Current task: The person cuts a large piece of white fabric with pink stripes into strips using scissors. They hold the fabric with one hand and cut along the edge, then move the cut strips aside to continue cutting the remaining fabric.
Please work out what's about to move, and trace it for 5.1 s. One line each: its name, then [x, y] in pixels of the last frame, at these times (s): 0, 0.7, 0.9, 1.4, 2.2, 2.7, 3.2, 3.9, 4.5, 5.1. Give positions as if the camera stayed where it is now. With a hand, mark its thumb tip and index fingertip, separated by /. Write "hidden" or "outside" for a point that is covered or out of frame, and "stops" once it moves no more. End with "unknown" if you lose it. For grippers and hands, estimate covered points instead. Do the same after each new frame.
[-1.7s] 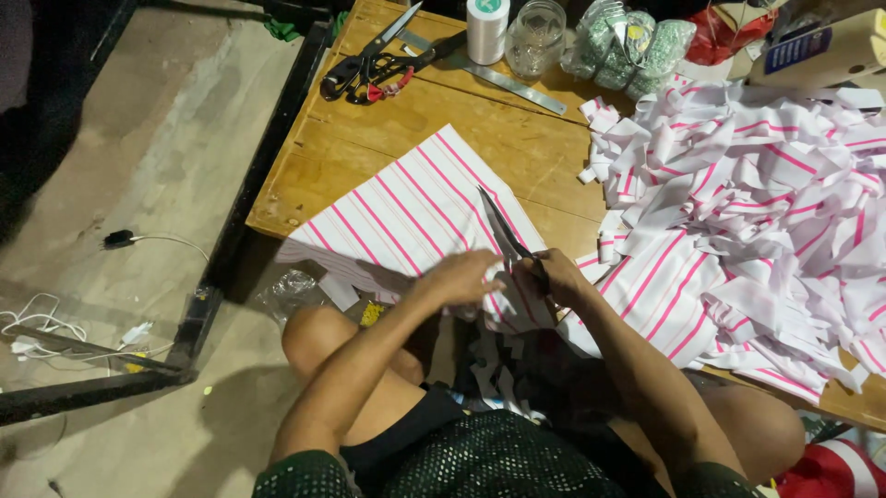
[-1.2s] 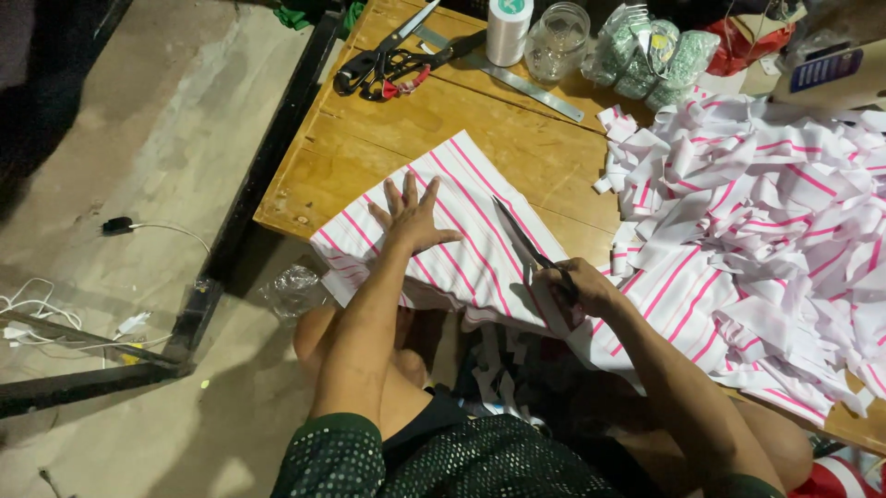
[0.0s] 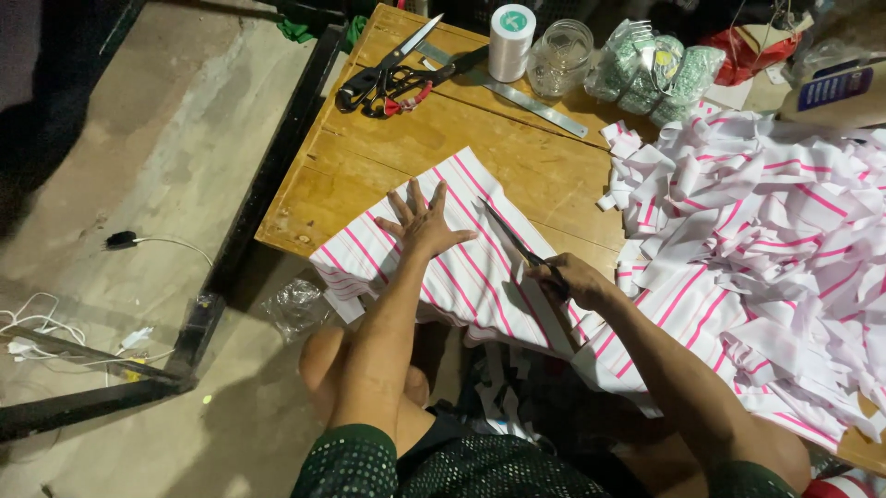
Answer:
large black tailor's scissors: [527, 253] [520, 245] [519, 242] [512, 235] [494, 212] [487, 202] [487, 203] [489, 249] [494, 261] [511, 265]
large white fabric with pink stripes: [446, 255] [445, 254] [445, 254] [445, 255] [445, 257] [443, 255] [442, 255] [436, 252] [428, 237] [428, 237]
white and pink fabric strip: hidden hidden hidden hidden hidden hidden hidden [518, 222] [525, 228] [754, 174]
left hand: [471, 235]/[440, 183] [473, 236]/[436, 184] [472, 236]/[436, 184] [472, 236]/[436, 184] [472, 236]/[435, 185] [471, 237]/[435, 184] [471, 235]/[433, 185] [449, 214]/[425, 176] [526, 224]/[529, 219] [728, 180]/[742, 160]
right hand: [527, 273]/[542, 285] [522, 265]/[536, 277] [517, 263]/[531, 274] [507, 254]/[523, 265] [490, 229]/[504, 242] [483, 219]/[496, 231] [490, 221]/[502, 231] [513, 282]/[507, 278] [510, 286]/[513, 281] [520, 277]/[525, 277]

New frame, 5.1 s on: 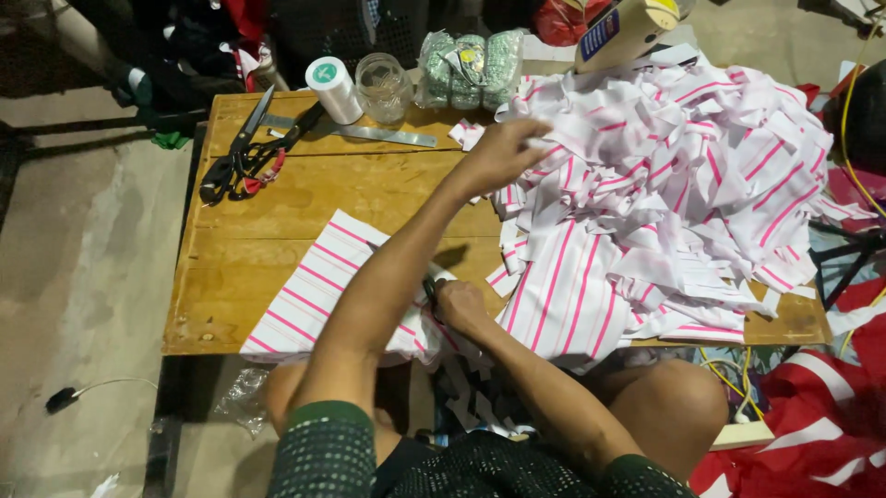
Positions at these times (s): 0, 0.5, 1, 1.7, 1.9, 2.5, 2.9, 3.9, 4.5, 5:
large black tailor's scissors: [429, 286] [423, 267] [397, 259] [402, 243] [417, 232] [544, 339] [528, 321] [510, 317] [494, 311] [485, 305]
large white fabric with pink stripes: [339, 290] [364, 301] [340, 282] [329, 271] [321, 274] [315, 275] [316, 274] [314, 274] [313, 278] [321, 281]
left hand: [544, 153]/[550, 131] [357, 318]/[349, 282] [332, 257]/[313, 225] [328, 244]/[315, 224] [358, 262]/[345, 236] [433, 308]/[393, 278] [436, 310]/[395, 277] [441, 314]/[397, 278] [447, 320]/[402, 284] [451, 329]/[405, 291]
right hand: [441, 293]/[447, 292] [452, 292]/[457, 286] [420, 272]/[429, 263] [425, 259]/[428, 252] [439, 267]/[440, 251] [550, 362]/[576, 367] [537, 349]/[559, 355] [512, 344]/[536, 349] [497, 338]/[518, 342] [488, 331]/[509, 337]

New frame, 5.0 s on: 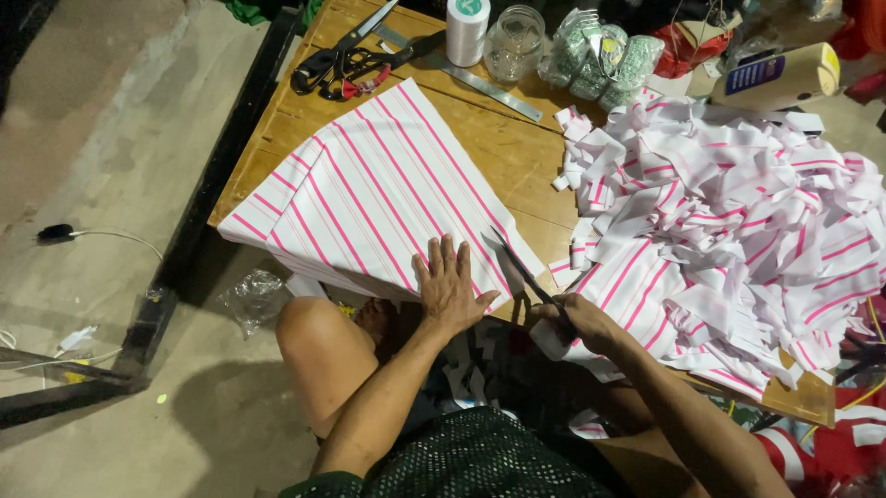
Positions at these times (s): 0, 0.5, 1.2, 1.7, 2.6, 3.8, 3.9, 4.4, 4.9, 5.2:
large black tailor's scissors: [534, 285] [526, 278] [514, 266] [506, 250] [483, 218] [468, 197] [476, 211] [499, 250] [494, 236] [489, 234]
large white fabric with pink stripes: [385, 206] [384, 208] [386, 207] [384, 207] [385, 209] [391, 213] [400, 221] [422, 241] [417, 238] [416, 237]
left hand: [498, 295]/[464, 244] [498, 299]/[467, 248] [494, 300]/[474, 251] [493, 301]/[476, 250] [498, 296]/[475, 266] [490, 308]/[481, 267] [497, 314]/[484, 277] [434, 219]/[404, 180] stops
right hand: [531, 310]/[545, 322] [522, 299]/[538, 313] [511, 288]/[526, 301] [501, 274]/[516, 284] [480, 237]/[494, 249] [464, 218]/[479, 232] [470, 236]/[487, 247] [499, 270]/[511, 279] [488, 256]/[503, 268] [491, 255]/[503, 267]

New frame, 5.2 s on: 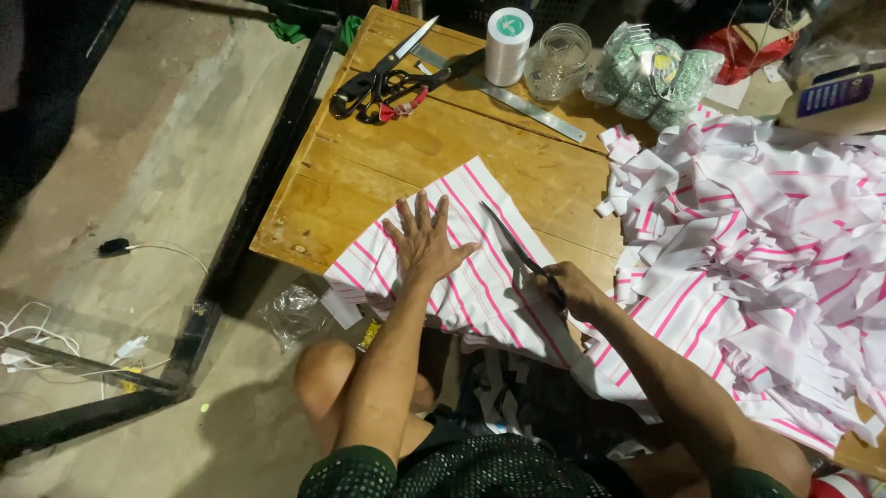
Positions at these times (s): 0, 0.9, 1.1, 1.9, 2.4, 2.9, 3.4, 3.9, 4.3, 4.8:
large black tailor's scissors: [526, 259] [508, 230] [506, 231] [495, 215] [472, 260] [450, 240] [431, 232] [486, 244] [510, 241] [503, 200]
large white fabric with pink stripes: [451, 266] [453, 269] [452, 269] [454, 271] [442, 266] [437, 256] [437, 256] [460, 266] [439, 258] [425, 222]
white and pink fabric strip: hidden hidden hidden hidden [527, 246] [522, 245] [686, 170] hidden hidden hidden
left hand: [475, 247]/[443, 200] [473, 249]/[442, 200] [474, 248]/[442, 200] [472, 248]/[442, 200] [440, 216]/[422, 190] [515, 228]/[516, 217] [713, 133]/[719, 130] [447, 214]/[442, 206] [444, 251]/[440, 206] [439, 182]/[430, 144]
right hand: [528, 281]/[540, 293] [503, 248]/[518, 262] [501, 254]/[520, 264] [491, 234]/[508, 246] [501, 294]/[502, 284] [488, 277]/[490, 276] [477, 276]/[481, 280] [504, 262]/[506, 264] [519, 278]/[529, 271] [519, 224]/[525, 217]

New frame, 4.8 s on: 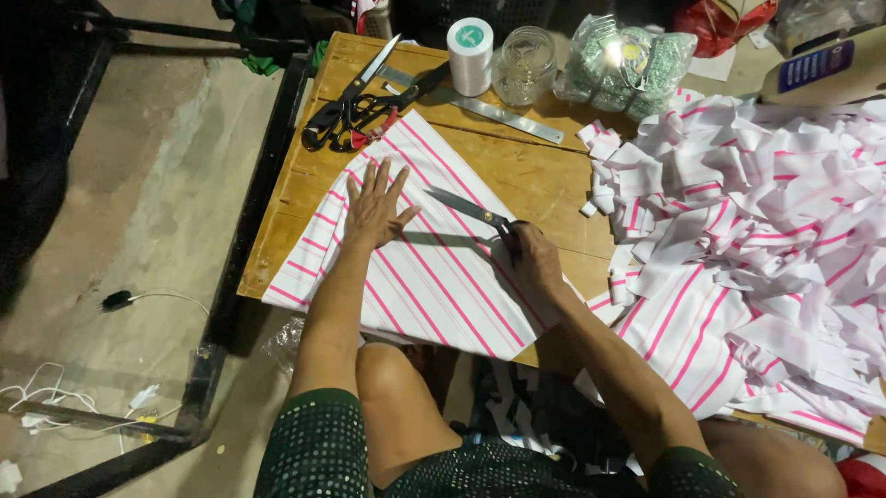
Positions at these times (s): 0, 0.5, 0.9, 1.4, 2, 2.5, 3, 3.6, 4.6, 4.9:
large black tailor's scissors: [486, 216] [582, 303] [629, 381] [616, 365] [607, 353] [601, 357] [592, 345] [583, 333] [562, 311] [555, 297]
left hand: [419, 206]/[405, 169] [424, 218]/[410, 199] [460, 250]/[425, 210] [463, 246]/[434, 210] [463, 245]/[435, 210] [463, 246]/[435, 211] [463, 246]/[436, 212] [465, 250]/[436, 210] [472, 258]/[441, 212] [475, 258]/[441, 212]
right hand: [506, 238]/[511, 230] [582, 337]/[605, 347] [637, 420]/[658, 426] [622, 395]/[639, 405] [616, 383]/[631, 396] [600, 390]/[625, 405] [594, 373]/[613, 385] [583, 361]/[600, 373] [562, 336]/[580, 348] [568, 313]/[580, 327]

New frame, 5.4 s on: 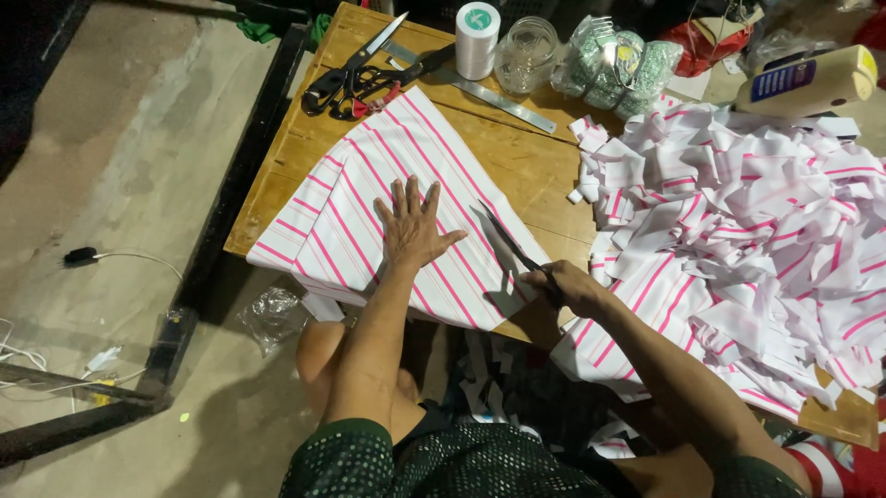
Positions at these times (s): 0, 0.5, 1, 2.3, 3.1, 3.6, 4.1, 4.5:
large black tailor's scissors: [525, 259] [513, 244] [502, 228] [517, 273] [505, 256] [503, 250] [500, 253] [496, 244]
large white fabric with pink stripes: [404, 223] [403, 222] [402, 222] [416, 252] stops
right hand: [523, 278]/[539, 290] [510, 263]/[525, 274] [496, 244]/[511, 258] [514, 295]/[527, 306] [499, 274]/[517, 287] [498, 272]/[514, 283] [490, 270]/[504, 284] [489, 263]/[506, 277]

